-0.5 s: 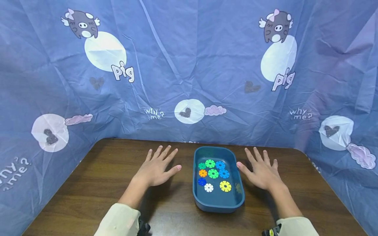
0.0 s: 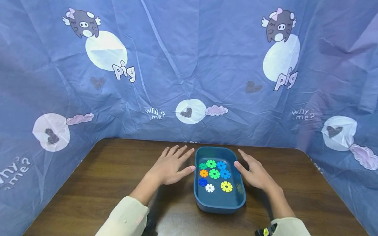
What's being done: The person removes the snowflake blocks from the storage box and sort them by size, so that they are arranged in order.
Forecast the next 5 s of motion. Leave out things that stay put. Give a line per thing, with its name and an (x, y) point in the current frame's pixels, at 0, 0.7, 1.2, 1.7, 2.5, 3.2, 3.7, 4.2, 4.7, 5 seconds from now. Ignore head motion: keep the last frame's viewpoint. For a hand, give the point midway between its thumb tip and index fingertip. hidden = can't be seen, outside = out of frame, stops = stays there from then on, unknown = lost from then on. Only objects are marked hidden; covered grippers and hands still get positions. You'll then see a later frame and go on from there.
large green snowflake block: (214, 174) (214, 174) (214, 174) (216, 174) (216, 174) (216, 173) (220, 172) (223, 164) (211, 151) (200, 142)
left hand: (192, 156) (211, 165) (213, 169) (218, 173) (216, 171) (216, 172) (218, 168) (218, 161) (207, 148) (197, 139)

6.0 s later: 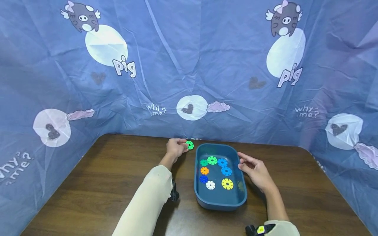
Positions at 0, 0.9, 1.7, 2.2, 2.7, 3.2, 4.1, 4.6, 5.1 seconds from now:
large yellow snowflake block: (227, 184) (227, 184) (227, 184) (227, 184) (227, 184) (229, 185) (228, 184) (228, 179) (222, 167)
left hand: (185, 142) (185, 143) (199, 135) (218, 152) (226, 175) (228, 180) (227, 182) (225, 174) (220, 161)

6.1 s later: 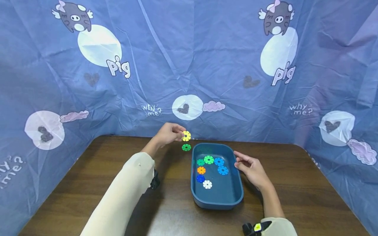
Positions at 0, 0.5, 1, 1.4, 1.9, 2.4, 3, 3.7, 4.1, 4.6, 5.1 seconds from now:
large yellow snowflake block: (186, 136) (176, 139) (176, 145) stops
left hand: (183, 133) (173, 137) (173, 142) (174, 143) (172, 143) (182, 135) (201, 143) (215, 161) (220, 164) (222, 167) (221, 173)

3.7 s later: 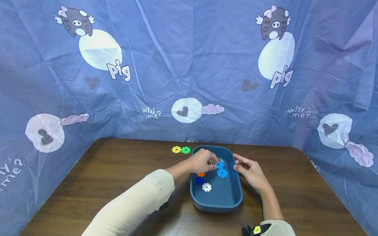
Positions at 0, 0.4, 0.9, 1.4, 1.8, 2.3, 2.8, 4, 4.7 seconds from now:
large light blue snowflake block: (222, 173) (222, 173) (223, 173) (221, 177) (221, 178) (220, 178) (223, 173) (193, 145) (171, 139)
left hand: (215, 163) (219, 167) (221, 169) (221, 175) (219, 177) (219, 176) (222, 167) (191, 142) (169, 136)

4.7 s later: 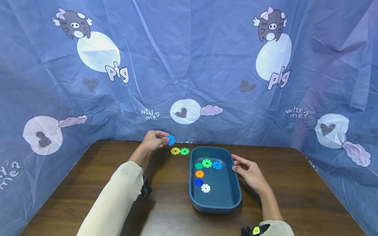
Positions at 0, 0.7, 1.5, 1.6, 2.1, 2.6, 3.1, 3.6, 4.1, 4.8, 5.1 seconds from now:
large light blue snowflake block: (170, 140) (163, 150) (166, 151) stops
large light blue snowflake block: (217, 165) (217, 165) (217, 165) (217, 165) (217, 165) (217, 165) (217, 165) (217, 166) (219, 171) (223, 182) (223, 182)
left hand: (168, 138) (161, 146) (162, 147) (161, 147) (175, 139) (196, 141) (211, 156) (218, 167) (218, 175) stops

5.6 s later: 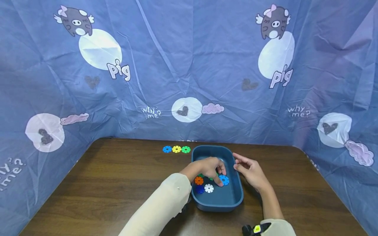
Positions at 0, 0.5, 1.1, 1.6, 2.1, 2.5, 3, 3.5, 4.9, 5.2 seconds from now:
large light blue snowflake block: (224, 180) (224, 178) (222, 172) (215, 157) (198, 141) (180, 140) (163, 143) (158, 147) stops
left hand: (220, 177) (220, 175) (218, 166) (211, 152) (194, 138) (178, 138) (161, 140) (157, 145) (155, 143) (163, 140)

